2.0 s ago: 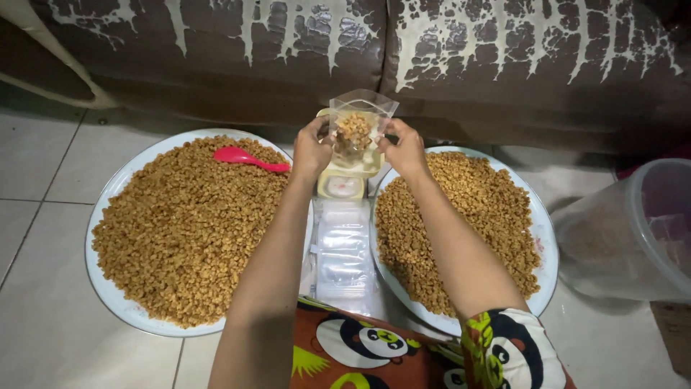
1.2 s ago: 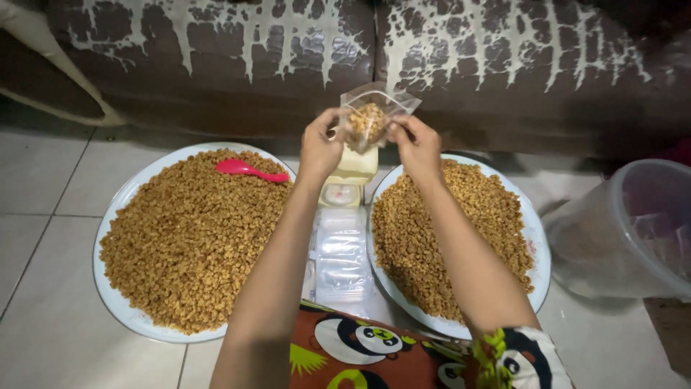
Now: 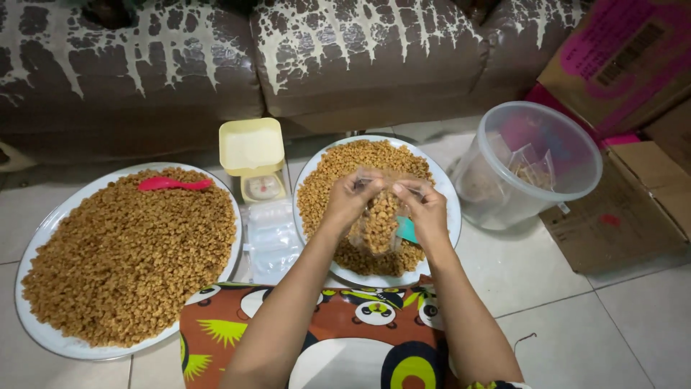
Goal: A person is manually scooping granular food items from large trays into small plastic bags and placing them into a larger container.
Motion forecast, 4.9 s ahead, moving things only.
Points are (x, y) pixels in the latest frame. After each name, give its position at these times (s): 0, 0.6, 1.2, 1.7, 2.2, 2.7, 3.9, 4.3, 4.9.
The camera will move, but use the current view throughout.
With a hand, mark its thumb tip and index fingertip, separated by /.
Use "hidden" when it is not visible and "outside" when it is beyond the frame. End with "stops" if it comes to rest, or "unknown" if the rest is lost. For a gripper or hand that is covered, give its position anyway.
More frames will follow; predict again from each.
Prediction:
clear zip bag filled with granular snack: (381, 214) (387, 223) (383, 218) (381, 221) (382, 221) (382, 219) (387, 204) (391, 204) (396, 211)
left hand: (383, 183)/(380, 174) (380, 187)/(381, 183) (366, 182)/(369, 186) (389, 191)/(382, 190) (387, 187)/(384, 188) (380, 186)/(371, 188) (370, 165)/(373, 172) (384, 173)/(383, 171) (400, 181)/(397, 178)
right hand: (392, 189)/(397, 182) (397, 188)/(400, 185) (412, 186)/(409, 188) (395, 189)/(397, 188) (386, 189)/(391, 184) (406, 192)/(408, 190) (418, 185)/(420, 181) (421, 175)/(422, 175) (401, 184)/(409, 178)

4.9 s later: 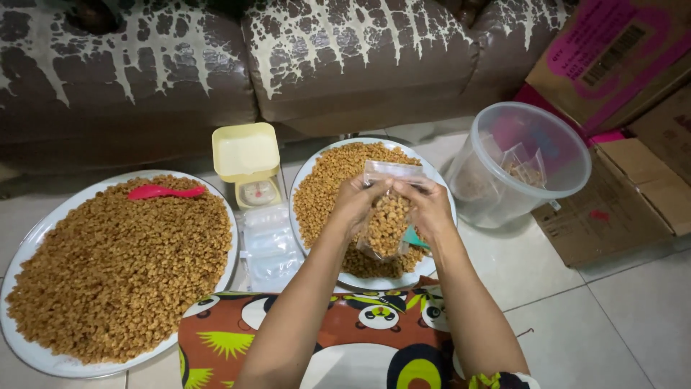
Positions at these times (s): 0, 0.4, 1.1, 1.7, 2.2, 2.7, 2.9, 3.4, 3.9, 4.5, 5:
clear zip bag filled with granular snack: (388, 213) (390, 210) (386, 196) (387, 190) (383, 194) (391, 189) (392, 189) (397, 196) (407, 202) (516, 122) (507, 125)
left hand: (391, 183)/(388, 180) (393, 179)/(391, 180) (372, 181)/(371, 180) (368, 184)/(365, 184) (375, 213)/(359, 196) (374, 221)/(362, 190) (376, 218)/(363, 194) (402, 227)/(385, 189) (401, 234)/(385, 197) (358, 219)/(353, 203) (356, 218)/(350, 204)
right hand: (392, 186)/(399, 180) (411, 176)/(415, 178) (412, 201)/(412, 198) (413, 189)/(416, 184) (396, 207)/(391, 211) (393, 212)/(397, 203) (404, 201)/(407, 190) (417, 188)/(418, 188) (430, 193)/(428, 185) (543, 116)/(540, 120) (528, 118)/(525, 121)

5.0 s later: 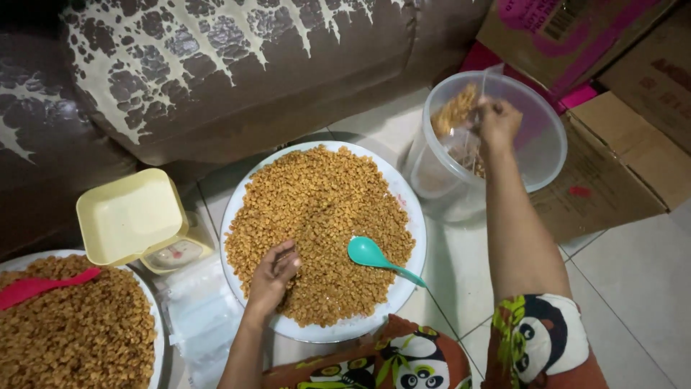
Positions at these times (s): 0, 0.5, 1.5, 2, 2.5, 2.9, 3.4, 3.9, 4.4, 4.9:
clear zip bag filled with granular snack: (460, 108) (449, 138) hidden hidden hidden hidden hidden hidden hidden hidden
empty clear zip bag: hidden hidden hidden (210, 302) (210, 302) (210, 302) (210, 302) (211, 299) (238, 263) (248, 273)
left hand: (300, 263)/(292, 243) (300, 267)/(292, 246) (242, 275)/(241, 262) (219, 310)/(185, 307) (197, 311)/(175, 320) (205, 318)/(177, 322) (195, 319)/(177, 324) (192, 309)/(186, 306) (222, 286)/(212, 274) (231, 297)/(223, 286)
right hand: (482, 97)/(479, 101) (442, 159)/(437, 152) (325, 241)/(321, 233) (319, 267)/(319, 257) (322, 271)/(320, 264) (303, 296)/(301, 287) (310, 286)/(306, 279) (310, 288)/(307, 279) (288, 285)/(285, 279) (286, 274)/(285, 257)

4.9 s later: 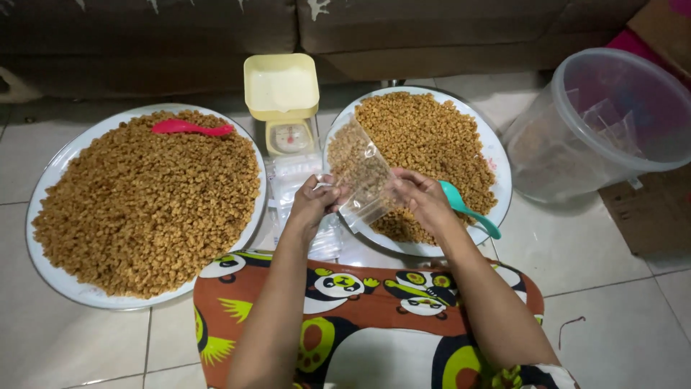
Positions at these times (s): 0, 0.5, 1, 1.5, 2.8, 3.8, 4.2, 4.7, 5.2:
empty clear zip bag: (362, 173) (362, 177) (370, 171) (376, 165) (422, 141) (422, 142) (419, 143) (419, 143) (403, 154)
left hand: (339, 191)/(332, 182) (335, 197)/(329, 187) (345, 191)/(343, 185) (351, 185)/(349, 178) (408, 152)/(410, 142) (403, 150)/(411, 150) (399, 153)/(411, 150) (395, 157)/(408, 152) (400, 156)/(403, 152)
right hand: (397, 182)/(396, 170) (501, 218)/(498, 221) (536, 278)/(543, 297) (543, 271)/(541, 258) (418, 156)/(418, 146) (407, 167)/(414, 154) (406, 168)/(413, 155) (408, 167)/(413, 158) (402, 169)/(412, 148)

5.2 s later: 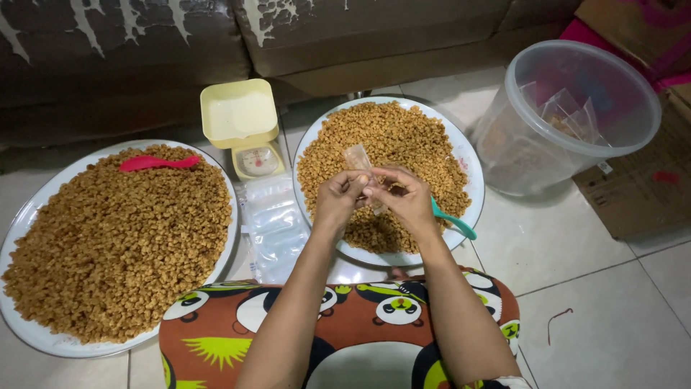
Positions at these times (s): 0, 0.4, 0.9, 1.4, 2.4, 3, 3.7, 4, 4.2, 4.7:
empty clear zip bag: (365, 175) (358, 175) (357, 175) (355, 169) (350, 178) (356, 180) (357, 181) (355, 184) (353, 186) (367, 177)
left hand: (363, 177)/(366, 172) (365, 179)/(364, 176) (370, 172)/(361, 167) (376, 175)/(364, 169) (375, 177)/(366, 177) (368, 178)/(372, 171) (369, 179)/(372, 173) (371, 181)/(373, 174) (371, 184)/(372, 180) (385, 172)/(378, 181)
right hand: (366, 190)/(373, 168) (367, 197)/(375, 174) (378, 182)/(371, 176) (374, 189)/(375, 176) (367, 194)/(373, 180) (376, 183)/(377, 175) (377, 184)/(378, 175) (367, 195)/(375, 176) (378, 185)/(379, 176) (384, 182)/(385, 175)

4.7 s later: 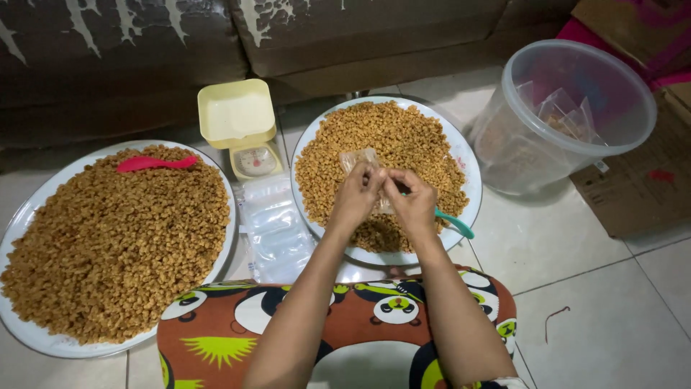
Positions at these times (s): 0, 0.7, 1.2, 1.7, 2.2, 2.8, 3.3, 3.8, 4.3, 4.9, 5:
empty clear zip bag: (367, 177) (374, 181) (367, 187) (371, 183) (369, 187) (369, 181) (373, 182) (393, 184) (395, 191) stops
left hand: (384, 172)/(378, 181) (372, 159)/(361, 150) (345, 169)/(340, 156) (387, 184)/(378, 187) (376, 185)/(371, 190) (379, 189)/(373, 178) (385, 193)/(378, 173) (389, 194)/(399, 169) (404, 225)/(400, 154) (404, 216)/(402, 168) (400, 212)/(399, 158)
right hand: (383, 182)/(384, 175) (396, 181)/(389, 176) (395, 185)/(390, 180) (387, 187)/(386, 178) (383, 193)/(377, 185) (405, 176)/(403, 173) (386, 199)/(382, 184) (393, 195)/(393, 179) (405, 193)/(400, 173) (396, 176)/(399, 173) (397, 174)/(395, 171)

